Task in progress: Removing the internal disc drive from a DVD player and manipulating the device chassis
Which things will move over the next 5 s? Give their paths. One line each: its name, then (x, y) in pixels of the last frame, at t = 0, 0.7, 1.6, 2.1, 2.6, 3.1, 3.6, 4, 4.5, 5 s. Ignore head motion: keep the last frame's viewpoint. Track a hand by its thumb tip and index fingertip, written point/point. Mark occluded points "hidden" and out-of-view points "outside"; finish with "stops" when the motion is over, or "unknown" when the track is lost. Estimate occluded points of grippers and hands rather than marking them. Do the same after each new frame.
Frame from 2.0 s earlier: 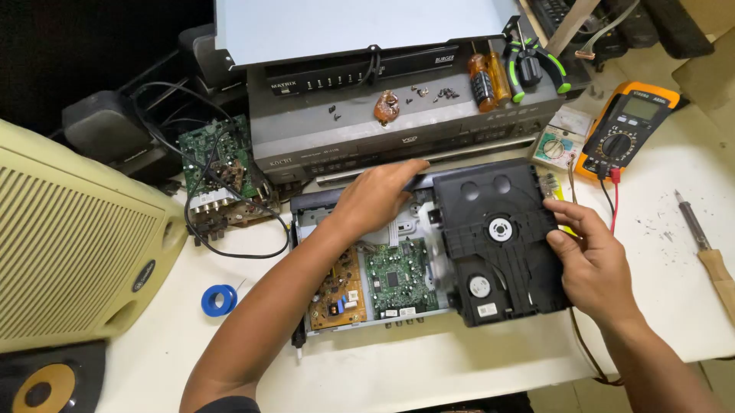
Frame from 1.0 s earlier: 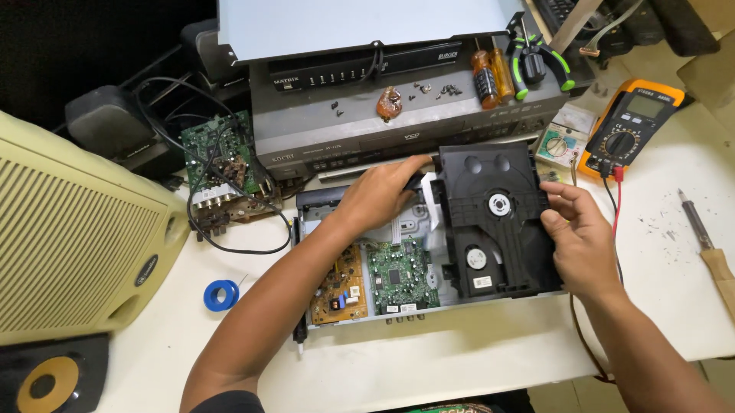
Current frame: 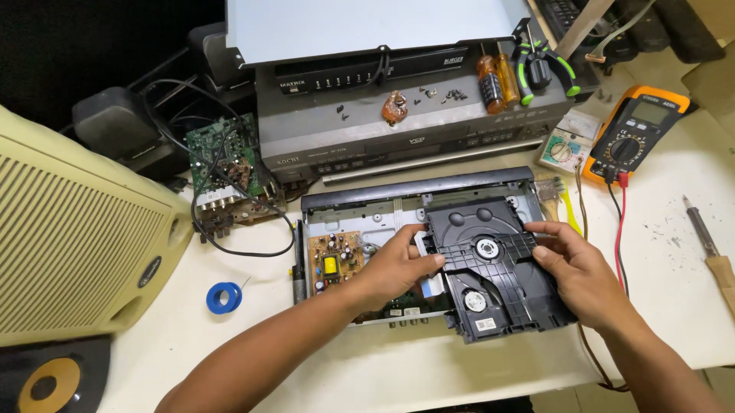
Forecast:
black disc drive mechanism: (496, 267) (492, 258) (485, 246) stops
left hand: (442, 258)/(429, 228) (450, 260)/(424, 212) (446, 246)/(419, 202) (443, 248)/(417, 196) (404, 198)/(433, 187) (424, 197)/(431, 193) (419, 190)/(436, 181) (421, 187)/(434, 181) (420, 192)/(436, 182) (397, 196)/(422, 194)
right hand: (539, 249)/(527, 229) (523, 249)/(523, 217) (516, 238)/(528, 219) (533, 307)/(524, 263) (530, 310)/(541, 274) (530, 310)/(542, 269) (527, 308)/(542, 271) (524, 309)/(532, 257) (509, 306)/(515, 243) (506, 312)/(512, 243)

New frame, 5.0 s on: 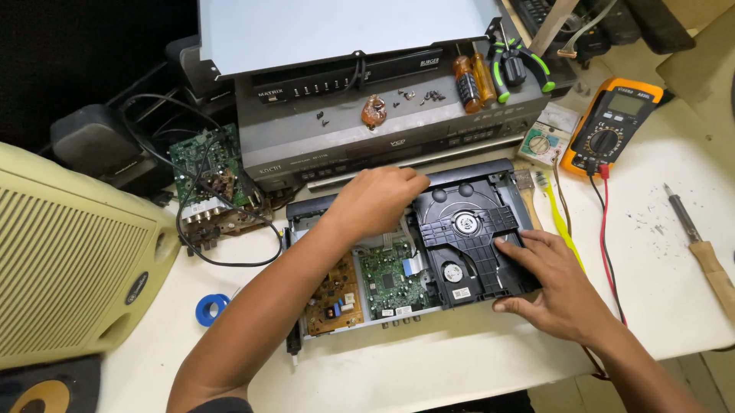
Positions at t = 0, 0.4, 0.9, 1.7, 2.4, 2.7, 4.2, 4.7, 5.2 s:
left hand: (381, 198)/(406, 195) (484, 174)/(497, 167) (493, 174)/(502, 165) (495, 177)/(511, 164) (464, 199)/(469, 172) (414, 233)/(416, 172) (406, 212)/(409, 181) (411, 203)/(408, 179) (398, 195)/(407, 178)

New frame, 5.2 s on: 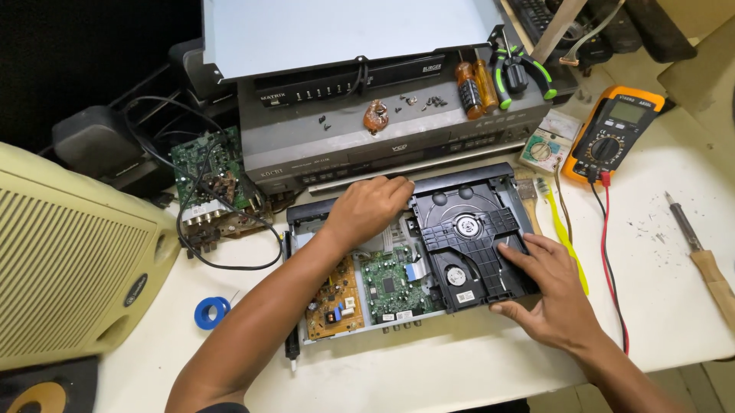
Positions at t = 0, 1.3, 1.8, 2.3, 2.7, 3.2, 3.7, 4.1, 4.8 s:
left hand: (399, 200)/(408, 183) (410, 199)/(410, 183) (404, 197)/(408, 182) (410, 199)/(408, 184) (413, 209)/(406, 191) (490, 186)/(495, 174) (488, 181)/(487, 179) (487, 181)/(492, 178) (395, 199)/(430, 173)
right hand: (493, 307)/(501, 245) (440, 322)/(469, 230) (433, 311)/(454, 242) (431, 309)/(458, 248) (427, 317)/(456, 247) (432, 314)/(455, 246) (433, 313)/(459, 248) (433, 314)/(460, 249) (454, 319)/(479, 236)

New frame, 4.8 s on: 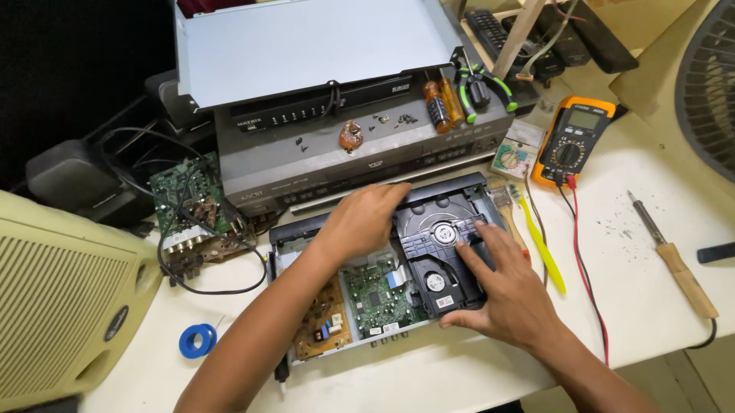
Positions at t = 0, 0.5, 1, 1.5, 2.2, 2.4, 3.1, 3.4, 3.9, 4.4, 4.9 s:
left hand: (375, 213)/(407, 186) (388, 222)/(391, 193) (386, 218)/(391, 194) (389, 218)/(393, 194) (390, 225)/(393, 195) (392, 222)/(392, 196) (391, 222)/(391, 195) (383, 225)/(379, 213) (390, 244)/(384, 239) (363, 241)/(382, 231) (384, 240)/(376, 226)
right hand: (440, 327)/(458, 244) (441, 323)/(464, 246) (440, 322)/(470, 251) (440, 322)/(472, 256) (445, 322)/(471, 245) (443, 320)/(464, 248) (445, 320)/(468, 250) (462, 313)/(472, 260) (465, 305)/(483, 270) (469, 311)/(510, 299) (470, 310)/(497, 277)

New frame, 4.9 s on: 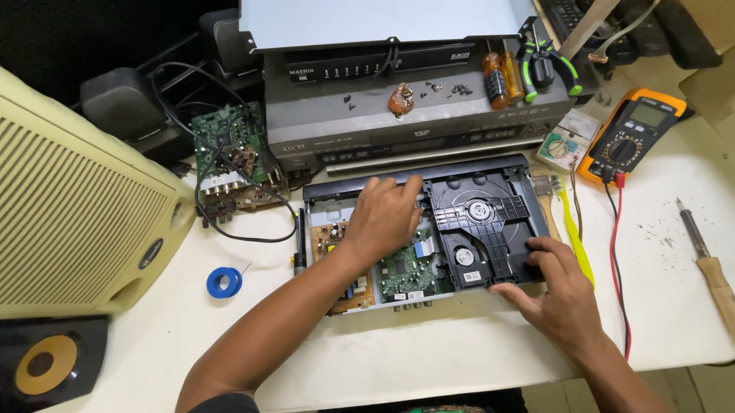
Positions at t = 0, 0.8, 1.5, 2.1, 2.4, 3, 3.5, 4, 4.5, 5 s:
left hand: (418, 211)/(413, 195) (399, 220)/(417, 216) (397, 219)/(409, 217) (421, 231)/(426, 233) (425, 255)/(416, 245) (421, 231)/(425, 233) (428, 234)/(430, 234) (429, 253)/(430, 235) (439, 249)/(433, 213) (457, 267)/(442, 203)
right hand: (496, 291)/(529, 263) (496, 291)/(529, 262) (496, 291)/(528, 261) (495, 291)/(528, 263) (495, 291)/(529, 262) (495, 291)/(528, 262) (496, 291)/(527, 261) (495, 291)/(527, 262) (496, 290)/(528, 256) (513, 285)/(542, 226)

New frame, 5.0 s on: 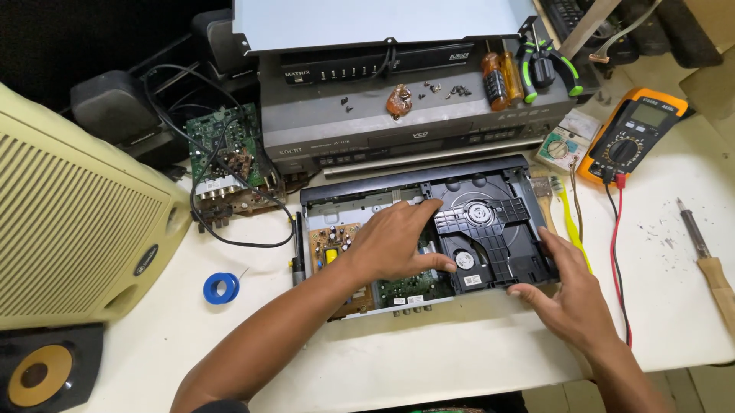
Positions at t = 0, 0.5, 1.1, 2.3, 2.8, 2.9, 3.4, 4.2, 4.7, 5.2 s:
black disc drive mechanism: (482, 232) (482, 229) (482, 241) (519, 254) hidden hidden hidden hidden (497, 259) (488, 215)
open LG DVD player chassis: (419, 241) (419, 239) (422, 244) (445, 253) (458, 281) (461, 286) (457, 289) (450, 277) (437, 240) (421, 204)
left hand: (456, 271)/(441, 206) (457, 254)/(438, 210) (402, 189)/(440, 163) (511, 256)/(516, 241) (494, 272)/(502, 239) (498, 282)/(507, 246) (495, 279)/(505, 254) (476, 253)/(486, 235) (480, 233)/(466, 196) (447, 184)/(435, 137)
right hand: (513, 289)/(542, 228) (510, 290)/(540, 234) (510, 309)/(538, 254) (496, 278)/(534, 246) (493, 297)/(566, 251) (498, 290)/(577, 251) (517, 273)/(560, 256) (516, 269)/(549, 261) (506, 253)/(551, 233) (495, 260)/(542, 212)

